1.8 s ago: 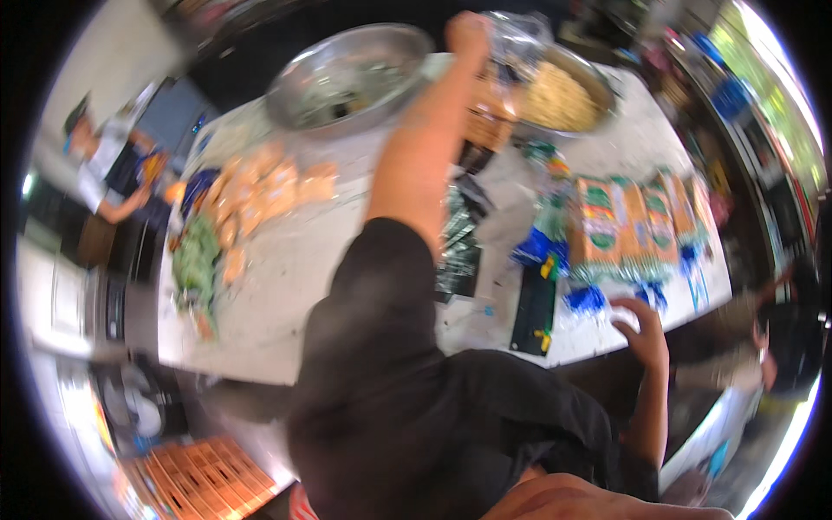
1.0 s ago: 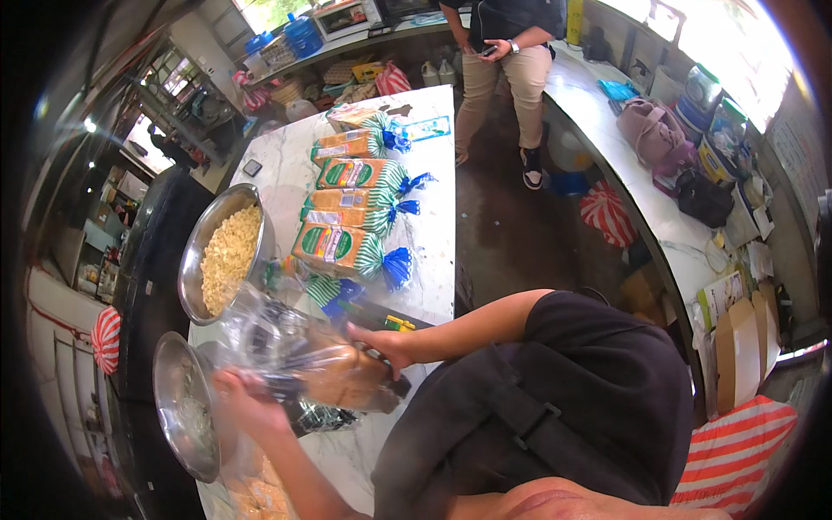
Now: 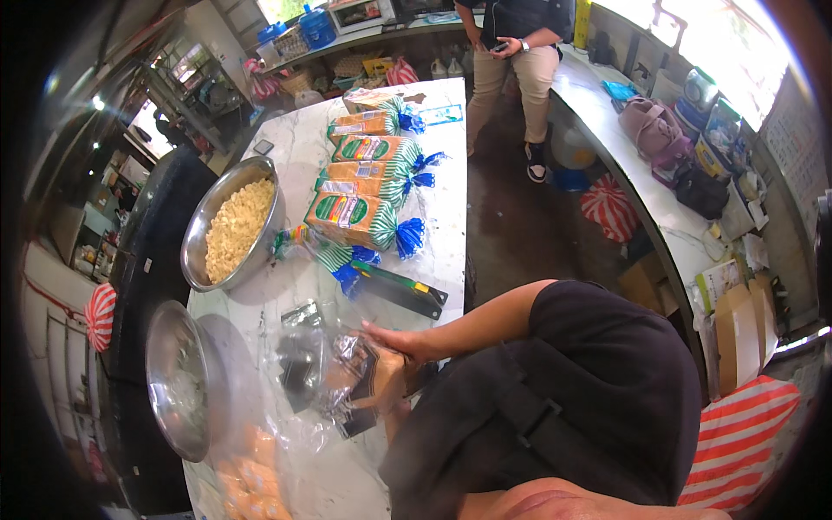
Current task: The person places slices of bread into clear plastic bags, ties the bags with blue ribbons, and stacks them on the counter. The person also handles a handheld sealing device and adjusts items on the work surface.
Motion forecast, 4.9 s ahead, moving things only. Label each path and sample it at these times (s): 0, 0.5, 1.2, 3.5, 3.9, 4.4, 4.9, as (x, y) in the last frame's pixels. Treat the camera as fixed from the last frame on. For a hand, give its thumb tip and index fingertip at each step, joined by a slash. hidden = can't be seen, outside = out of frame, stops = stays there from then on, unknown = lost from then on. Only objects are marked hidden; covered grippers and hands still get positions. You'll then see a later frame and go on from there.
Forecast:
bread loaf in clear and black bag: (368, 372) (371, 370) (375, 373) (378, 402) (369, 416) (407, 394) (417, 376)
left hand: (332, 394)/(327, 374) (337, 393)/(324, 374) (327, 410)/(319, 363) (345, 367)/(340, 355) (341, 353)/(339, 334) (392, 405)/(378, 382) (428, 381)/(403, 356)
right hand: (363, 319)/(348, 350) (360, 318)/(357, 341) (369, 329)/(345, 325) (376, 395)/(319, 368) (350, 385)/(339, 387) (391, 334)/(399, 344) (405, 349)/(417, 345)

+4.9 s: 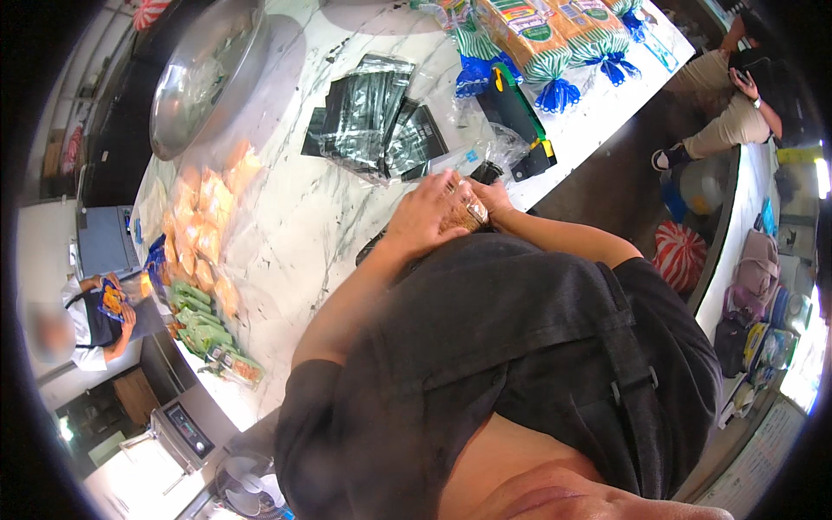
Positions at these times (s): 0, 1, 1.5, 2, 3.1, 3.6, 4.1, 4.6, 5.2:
bread loaf in clear and black bag: (452, 212) (439, 215) (430, 213) (476, 203) (472, 195) (578, 194) (733, 233) (706, 272) (687, 245)
left hand: (464, 229)/(464, 186) (445, 221)/(448, 184) (427, 225)/(412, 171) (443, 220)/(399, 155) (487, 235)/(501, 216) (328, 184)/(312, 167) (420, 214)/(424, 196) (650, 173)/(682, 72) (679, 234)/(724, 234)
right hand: (462, 178)/(470, 182) (457, 183)/(457, 177) (457, 136)/(446, 145) (420, 184)/(433, 192) (436, 223)/(424, 201) (579, 141)/(538, 152) (745, 217)/(740, 201) (748, 261)/(735, 258) (735, 210)/(716, 219)

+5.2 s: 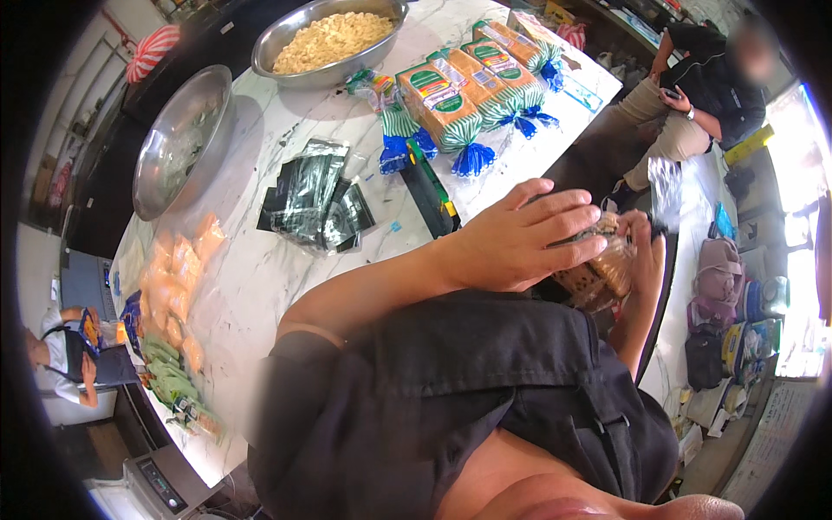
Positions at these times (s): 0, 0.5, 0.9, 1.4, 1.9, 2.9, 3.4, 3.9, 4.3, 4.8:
bread loaf in clear and black bag: (599, 266) (546, 160) (502, 161) (498, 184) (505, 176) (501, 180) (487, 184) (482, 172) (505, 194) (522, 150)
left hand: (558, 253)/(599, 236) (530, 234)/(561, 212) (517, 193)/(549, 184) (473, 174)/(482, 160) (454, 172)/(459, 194) (459, 186)/(473, 207) (456, 199)/(468, 175) (497, 213)/(510, 205) (500, 173)/(508, 152) (499, 145)/(496, 149)
right hand: (644, 217)/(627, 233) (563, 127)/(551, 140) (500, 142)/(491, 140) (482, 189)/(476, 171) (459, 198)/(457, 183) (466, 206)/(460, 188) (466, 201)/(464, 186) (475, 196)/(468, 178) (513, 170)/(505, 161) (504, 139)/(501, 135)

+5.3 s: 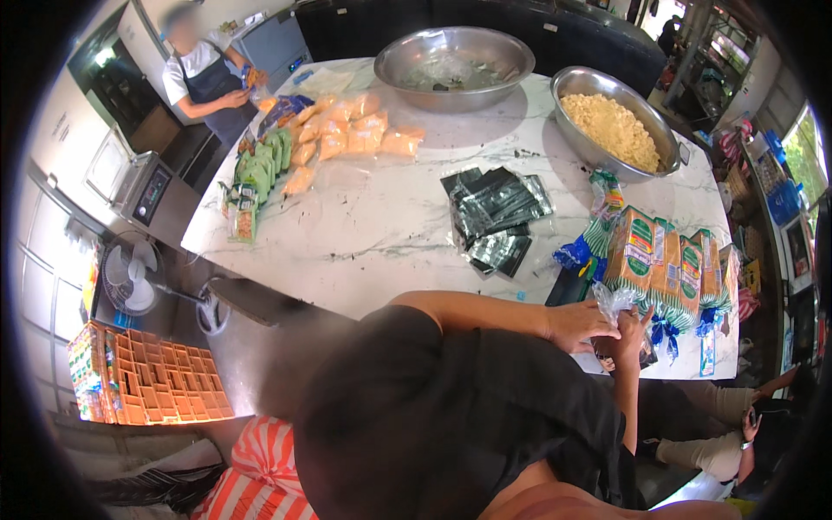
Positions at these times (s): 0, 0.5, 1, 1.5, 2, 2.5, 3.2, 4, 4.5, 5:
bread loaf in clear and black bag: (621, 346) (615, 342) (617, 336) (617, 339) (612, 344) (629, 342) (610, 330) stops
black bag sealer with green tape: (572, 283) (572, 283) (572, 283) (572, 283) (572, 283) (559, 285) (560, 275) (590, 296) stops
left hand: (590, 352)/(615, 340) (576, 326)/(584, 320) (557, 318)/(554, 316) (555, 314)/(550, 314) (546, 325)/(553, 311) (526, 297)/(548, 284) (547, 276)/(561, 231) (596, 271)/(617, 274) (586, 291)/(588, 292) (583, 289)/(591, 284)
right hand: (603, 326)/(609, 320) (590, 333)/(592, 331) (572, 323)/(576, 320) (567, 328)/(570, 324) (556, 343)/(558, 341) (590, 338)/(589, 333) (612, 310)/(615, 305) (608, 298)/(612, 292) (587, 304)/(593, 298) (584, 307)/(588, 297)

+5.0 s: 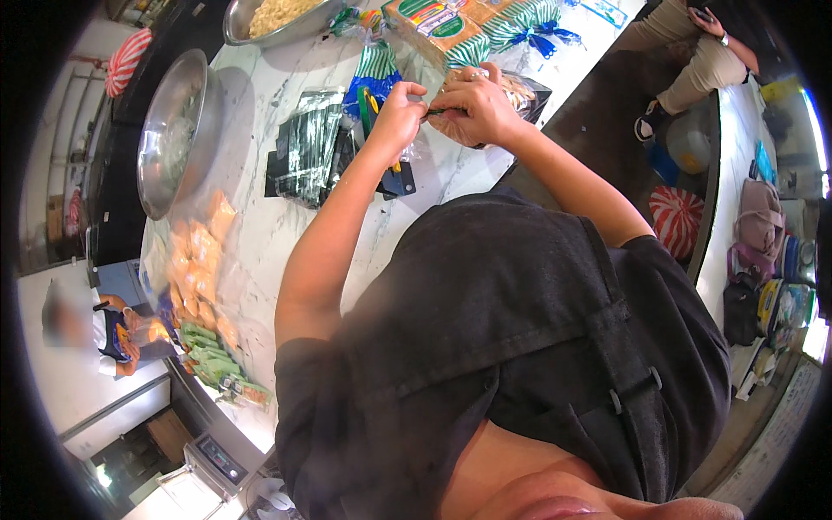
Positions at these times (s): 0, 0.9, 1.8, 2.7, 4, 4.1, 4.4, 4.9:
bread loaf in clear and black bag: (497, 104) (497, 108) (464, 120) (486, 109) stops
black bag sealer with green tape: (385, 146) (385, 146) (385, 146) (356, 154) (386, 125) stops
left hand: (427, 106)/(428, 94) (431, 127)/(428, 128) (363, 163)/(361, 165) (398, 186)/(395, 153) (424, 144)/(434, 122) (423, 146)/(438, 124) (430, 153)/(436, 151) (437, 144)/(433, 145)
right hand: (447, 117)/(438, 107) (442, 126)/(430, 112) (393, 162)/(393, 158) (454, 167)/(446, 162) (444, 140)/(432, 132) (445, 139)/(432, 133) (445, 150)/(438, 144) (443, 147)/(428, 132)

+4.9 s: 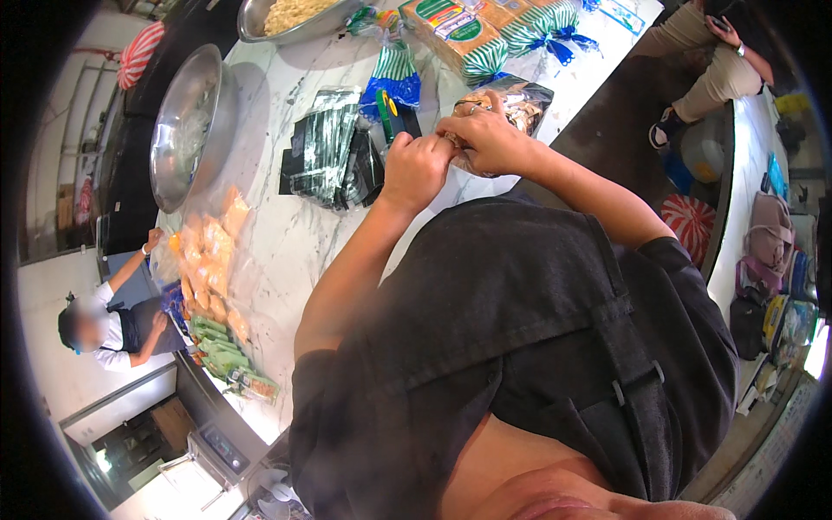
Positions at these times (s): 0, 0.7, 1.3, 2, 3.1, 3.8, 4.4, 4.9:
bread loaf in clear and black bag: (504, 117) (503, 114) (501, 118) (440, 119) (323, 49) (293, 93) (278, 78) (262, 94)
bread loaf in green-striped bag with blue end: (455, 32) (455, 32) (455, 32) (455, 32) (455, 32) (455, 32) (459, 42) (483, 138)
left hand: (453, 150)/(449, 151) (443, 151)/(448, 166) (451, 137)/(450, 153) (430, 23)/(410, 8) (226, 15)/(227, 22) (241, 72)/(241, 79) (227, 86)/(208, 86) (479, 108)/(466, 68)
right hand: (459, 153)/(444, 137) (461, 157)/(460, 152) (476, 131)/(459, 118) (472, 147)/(475, 95) (517, 134)/(525, 96) (497, 97)/(514, 81) (485, 82)/(487, 79) (479, 78)/(475, 84)

